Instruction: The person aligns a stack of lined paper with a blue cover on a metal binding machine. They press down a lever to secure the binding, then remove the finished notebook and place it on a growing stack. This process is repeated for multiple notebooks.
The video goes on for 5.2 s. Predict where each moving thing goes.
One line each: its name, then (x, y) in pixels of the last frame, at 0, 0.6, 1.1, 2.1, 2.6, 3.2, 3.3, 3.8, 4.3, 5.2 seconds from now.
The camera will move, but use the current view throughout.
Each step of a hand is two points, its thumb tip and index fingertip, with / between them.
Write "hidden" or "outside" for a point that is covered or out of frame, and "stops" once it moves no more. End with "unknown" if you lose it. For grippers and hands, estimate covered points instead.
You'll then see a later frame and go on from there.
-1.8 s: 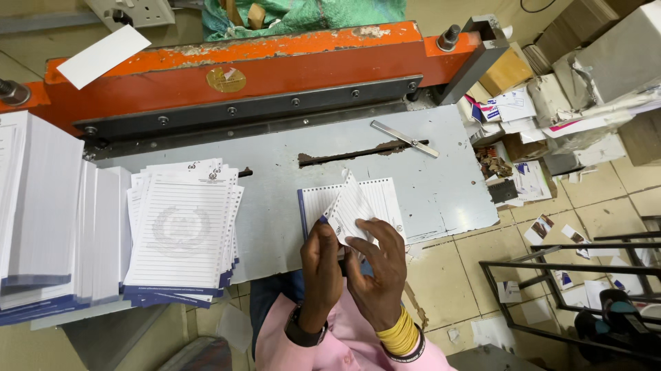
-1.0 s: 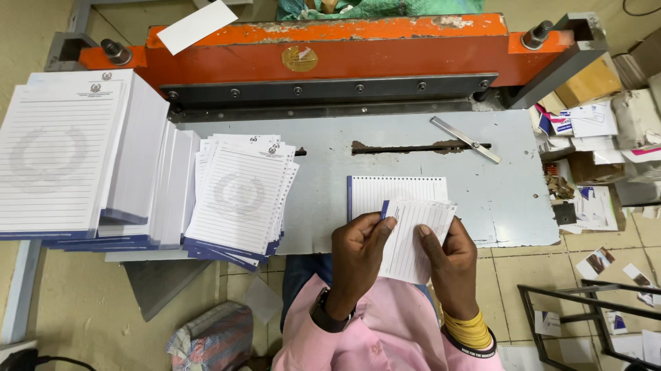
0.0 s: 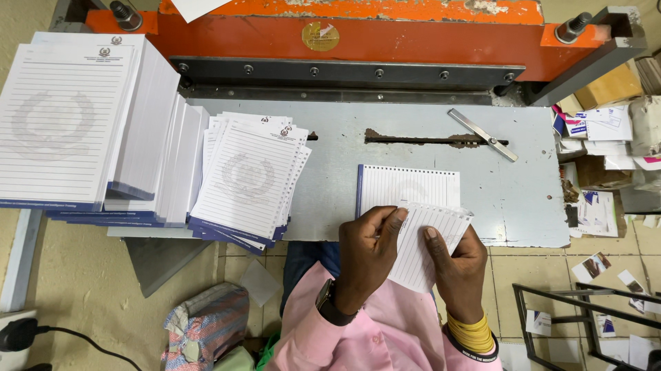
stack of lined paper with blue edge: (409, 192) (409, 192) (409, 192) (409, 192) (397, 228) (268, 161) (252, 172) (256, 162) stops
stack of lined paper with blue edge: (57, 124) (57, 124) (57, 124) (57, 124) (57, 124) (57, 124) (57, 124) (51, 122) (50, 107) (366, 192)
punched lined sheet: (426, 244) (425, 245) (424, 247) (426, 205) hidden hidden hidden hidden hidden hidden
left hand: (403, 212)/(404, 224) (401, 214)/(400, 233) (402, 218)/(404, 227) (371, 181)/(378, 183) (359, 252)/(360, 267) (229, 205)/(254, 186) (222, 216)/(241, 191) (256, 260)/(250, 233) (272, 273)/(273, 249) (338, 199)/(336, 192)
right hand: (429, 232)/(432, 229) (429, 232)/(434, 231) (444, 228)/(435, 226) (494, 205)/(524, 192) (390, 209)/(396, 191) (437, 212)/(431, 210) (398, 211)/(393, 210) (87, 205)/(70, 168) (85, 148)/(81, 150) (425, 154)/(434, 142)

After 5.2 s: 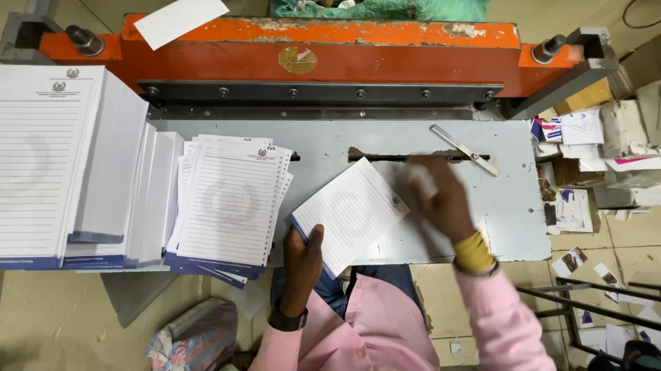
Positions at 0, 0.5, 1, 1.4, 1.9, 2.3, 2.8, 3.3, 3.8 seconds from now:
stack of lined paper with blue edge: (349, 214) (350, 211) (349, 209) (349, 207) (349, 208) (348, 208) (365, 215) (395, 223) (395, 225)
left hand: (320, 223)/(319, 215) (324, 227)/(317, 211) (322, 231)/(316, 221) (322, 230)/(318, 220) (321, 231)/(317, 221) (321, 231)/(316, 222) (330, 232)/(329, 218) (350, 225)/(356, 218) (351, 227)/(352, 223)
right hand: (406, 175)/(415, 162) (433, 132)/(441, 127) (435, 136)/(439, 132) (435, 136)/(438, 131) (435, 136)/(436, 131) (434, 137)/(436, 130) (427, 195)/(426, 156) (432, 226)/(430, 220) (427, 229)/(423, 226)

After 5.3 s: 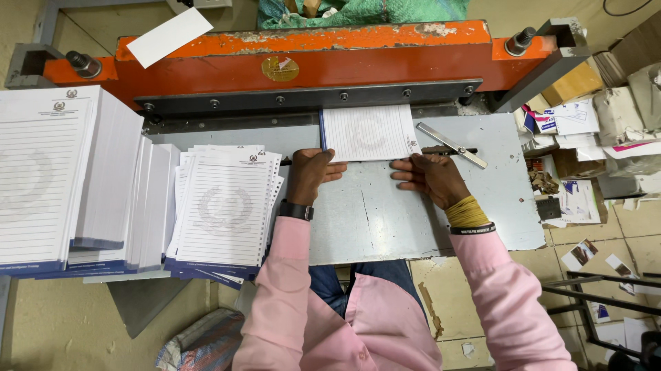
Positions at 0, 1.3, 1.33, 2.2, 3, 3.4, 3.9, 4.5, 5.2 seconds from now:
stack of lined paper with blue edge: (369, 132) (372, 132) (372, 132) (370, 131) (372, 144) (393, 204) (403, 217) (382, 223) (378, 218)
left hand: (334, 151)/(333, 154) (337, 149)/(335, 152) (337, 150)/(334, 152) (335, 148)/(333, 151) (332, 168)/(332, 166) (335, 239)/(317, 267) (338, 261)/(338, 282) (347, 233)/(333, 250) (388, 243)/(372, 217)
right hand: (412, 154)/(401, 161) (413, 147)/(408, 153) (414, 146)/(409, 152) (416, 148)/(407, 149) (419, 161)/(412, 166) (456, 239)/(442, 250) (469, 248)/(467, 269) (423, 225)/(426, 205) (413, 232)/(413, 220)

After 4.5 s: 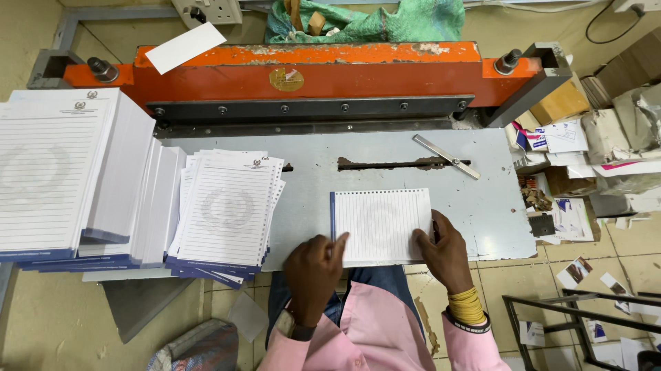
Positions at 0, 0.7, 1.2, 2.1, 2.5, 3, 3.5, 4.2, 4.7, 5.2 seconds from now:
punched lined sheet: hidden (393, 221) (381, 215) (402, 262) (400, 266) (401, 268) (398, 273) (399, 278) stops
left hand: (347, 236)/(333, 254) (386, 248)/(371, 222) (357, 229)/(351, 257) (378, 238)/(379, 238) (375, 238)/(377, 246) (370, 239)/(374, 255) (367, 244)/(370, 257) (366, 253)/(370, 256) (362, 253)/(367, 257) (364, 253)/(368, 263)
right hand: (421, 231)/(423, 213) (411, 237)/(410, 226) (415, 250)/(417, 230) (411, 250)/(410, 237) (405, 253)/(408, 242) (401, 255)/(408, 246) (401, 261)/(407, 250) (416, 259)/(411, 258) stops

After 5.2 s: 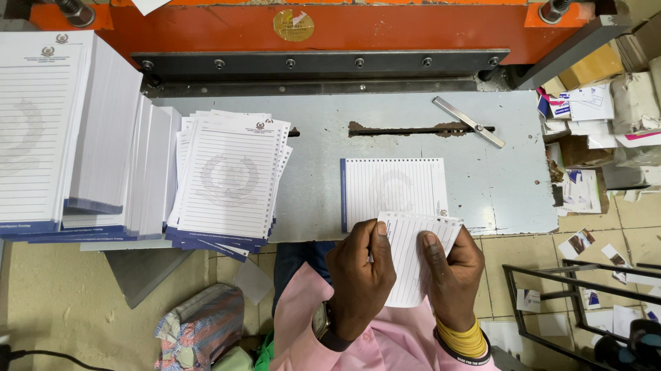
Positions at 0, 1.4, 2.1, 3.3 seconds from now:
stack of lined paper with blue edge: (393, 190) (364, 257) (227, 176) (192, 162)
left hand: (380, 228)/(383, 238) (347, 253)/(354, 252) (210, 224)/(217, 189) (218, 262)/(219, 247)
right hand: (429, 237)/(426, 235) (361, 243)/(370, 214) (220, 179)/(261, 138) (39, 209)/(30, 171)

